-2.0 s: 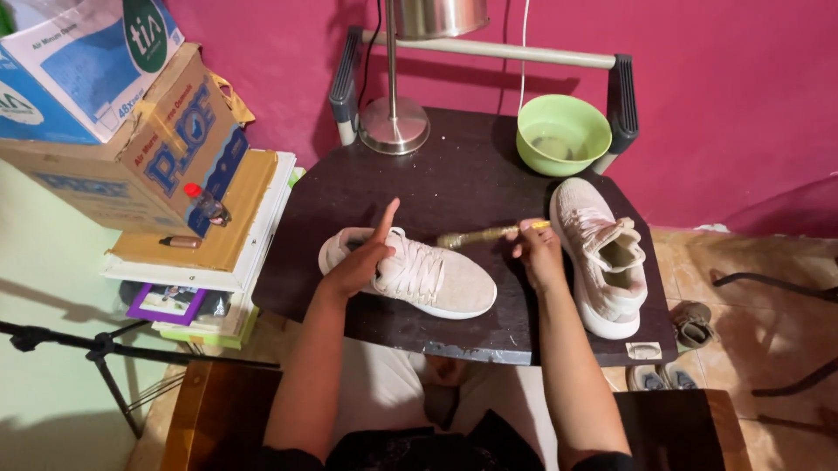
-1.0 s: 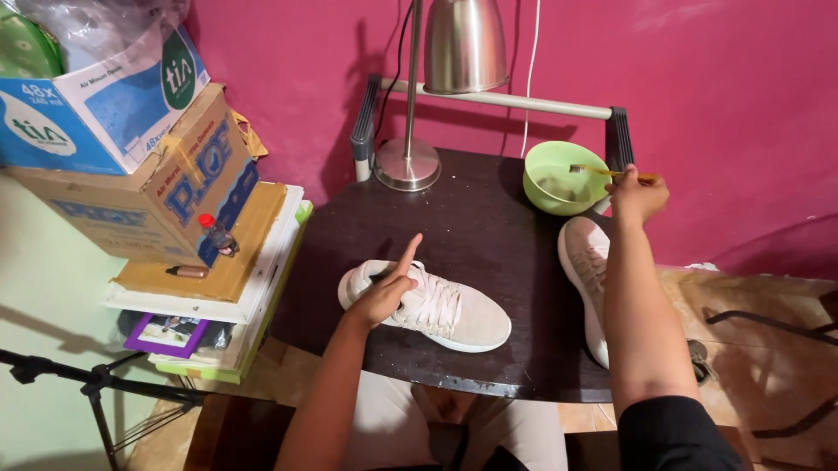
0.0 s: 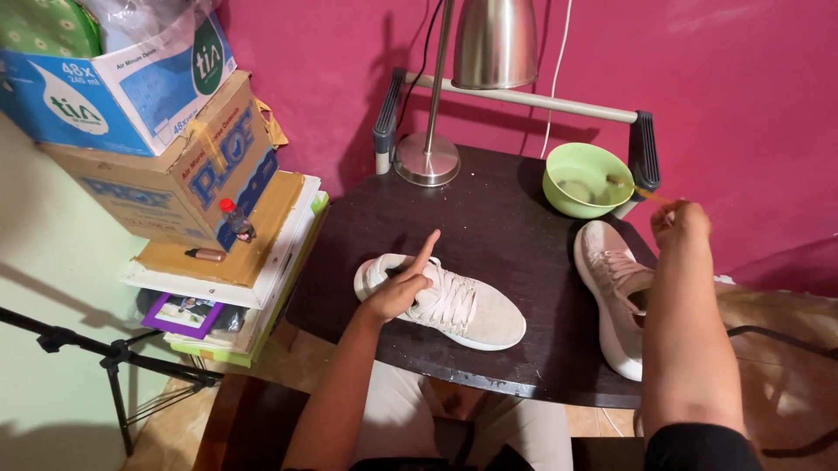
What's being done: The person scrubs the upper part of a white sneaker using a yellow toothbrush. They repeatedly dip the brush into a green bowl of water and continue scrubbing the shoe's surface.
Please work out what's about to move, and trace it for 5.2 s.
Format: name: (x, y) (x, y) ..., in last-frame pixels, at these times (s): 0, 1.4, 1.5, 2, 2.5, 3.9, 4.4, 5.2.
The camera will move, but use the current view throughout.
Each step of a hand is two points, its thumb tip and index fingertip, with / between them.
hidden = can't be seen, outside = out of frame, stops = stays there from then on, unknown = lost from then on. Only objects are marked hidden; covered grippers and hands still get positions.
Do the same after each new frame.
yellow toothbrush: (644, 192) (478, 283) (489, 268) (488, 284) (483, 288) (497, 276) (496, 283) (492, 294)
left hand: (424, 280)/(438, 233) (415, 308)/(427, 247) (415, 307)/(426, 247) (415, 309)/(425, 248) (414, 309)/(424, 249) (417, 305)/(428, 246) stops
right hand: (676, 208)/(679, 200) (507, 261)/(497, 271) (523, 252)/(514, 256) (511, 263)/(505, 267) (505, 267)/(498, 274) (526, 261)/(517, 266) (514, 267)/(507, 273) (517, 271)/(512, 273)

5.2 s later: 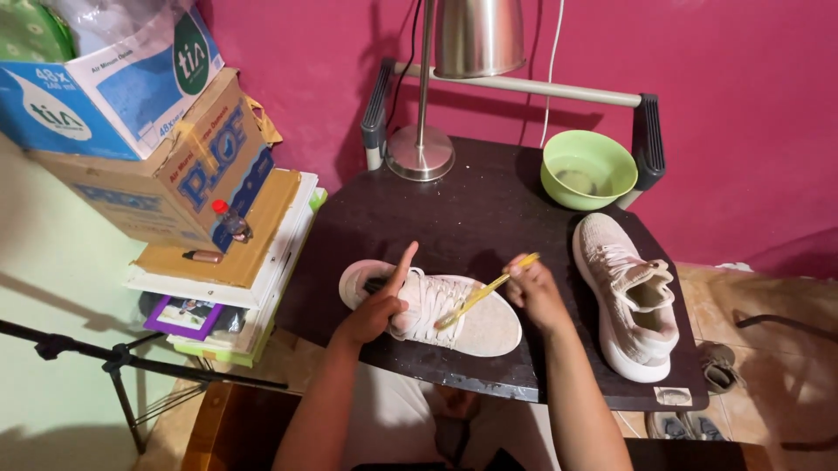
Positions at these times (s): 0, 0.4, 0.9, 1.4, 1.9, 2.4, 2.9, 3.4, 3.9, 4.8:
yellow toothbrush: (487, 290) (485, 291) (496, 278) (504, 281) (501, 288) (508, 281) (499, 288) (506, 284) (507, 284) (512, 278)
right hand: (513, 266)/(508, 269) (509, 266)/(506, 270) (523, 258)/(517, 260) (528, 259)/(525, 261) (523, 264)/(522, 266) (534, 259)/(532, 258) (523, 264)/(520, 267) (529, 259)/(528, 261) (530, 262)/(526, 263) (542, 257)/(540, 258)

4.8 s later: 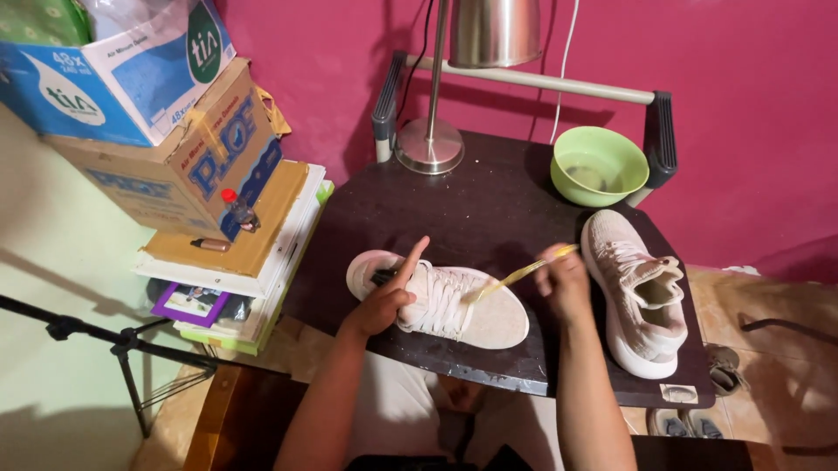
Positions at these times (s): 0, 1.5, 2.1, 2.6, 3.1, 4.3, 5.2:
yellow toothbrush: (520, 273) (493, 284) (494, 282) (506, 270) (498, 281) stops
right hand: (550, 253)/(548, 254) (518, 262)/(513, 266) (521, 260)/(516, 263) (536, 254)/(531, 256) (526, 259)/(520, 262) (525, 259)/(517, 263) (520, 263)/(513, 262)

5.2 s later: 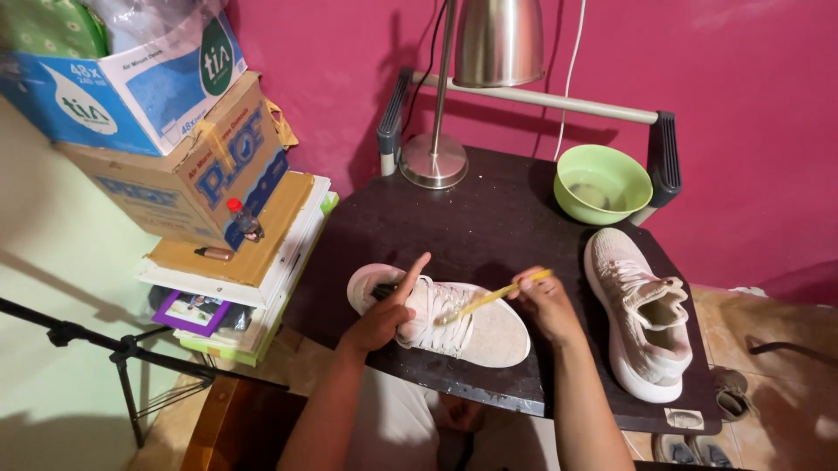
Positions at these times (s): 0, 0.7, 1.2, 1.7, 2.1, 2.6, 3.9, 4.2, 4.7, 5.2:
left hand: (409, 311)/(424, 252) (410, 311)/(425, 252) (412, 315)/(427, 255) (413, 314)/(430, 252) (411, 313)/(428, 248) (409, 322)/(431, 262) (432, 312)/(429, 306) stops
right hand: (520, 278)/(513, 277) (524, 276)/(516, 276) (521, 276)/(512, 279) (515, 287)/(507, 286) (522, 281)/(518, 281) (535, 271)/(530, 274) (531, 272)/(528, 274) (524, 275)/(523, 278) (535, 274)/(532, 276) (534, 270)/(528, 273)

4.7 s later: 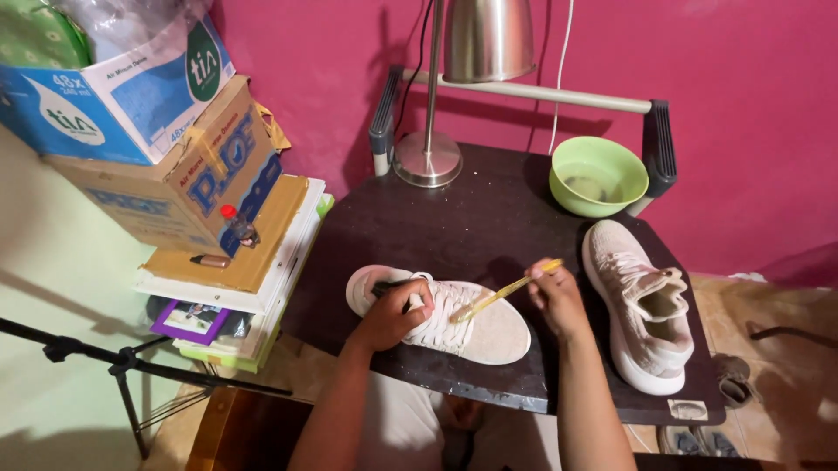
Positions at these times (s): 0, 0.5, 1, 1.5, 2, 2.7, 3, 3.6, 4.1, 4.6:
yellow toothbrush: (507, 290) (507, 285) (486, 302) (503, 285) (502, 290) (498, 293) (500, 290) (520, 283) (509, 294) (517, 292)
right hand: (534, 269)/(530, 271) (532, 265)/(527, 268) (510, 276)/(508, 278) (534, 263)/(530, 268) (516, 270)/(515, 275) (523, 269)/(520, 273) (525, 267)/(522, 272) (553, 259)/(551, 262) (529, 272)/(528, 273) (540, 267)/(541, 264)

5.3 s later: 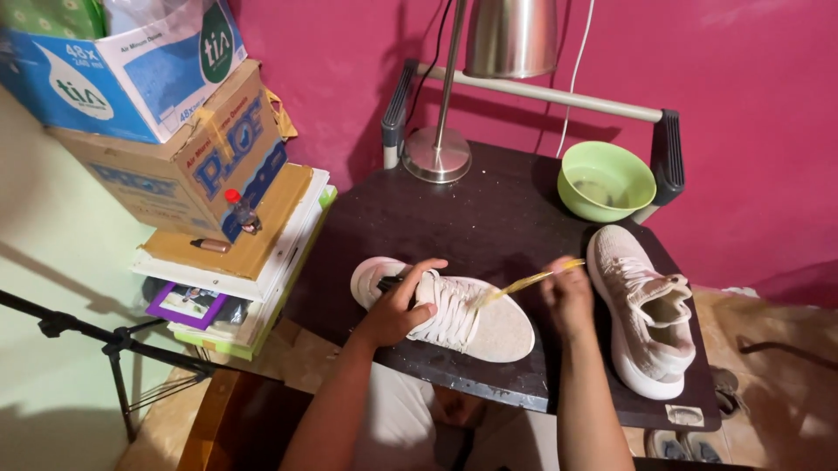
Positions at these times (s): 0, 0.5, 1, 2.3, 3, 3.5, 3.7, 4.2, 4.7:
yellow toothbrush: (528, 281) (494, 303) (522, 280) (497, 296) (497, 297) (507, 290) (501, 293) stops
left hand: (436, 308)/(445, 259) (439, 307)/(450, 292) (437, 305)/(448, 290) (440, 304)/(436, 303) stops
right hand: (555, 266)/(556, 266) (518, 280)/(516, 280) (551, 264)/(548, 264) (521, 272)/(519, 277) (521, 271)/(518, 271) (538, 268)/(534, 263) (531, 271)/(527, 265) (528, 271)/(523, 267) (525, 270)/(520, 268)

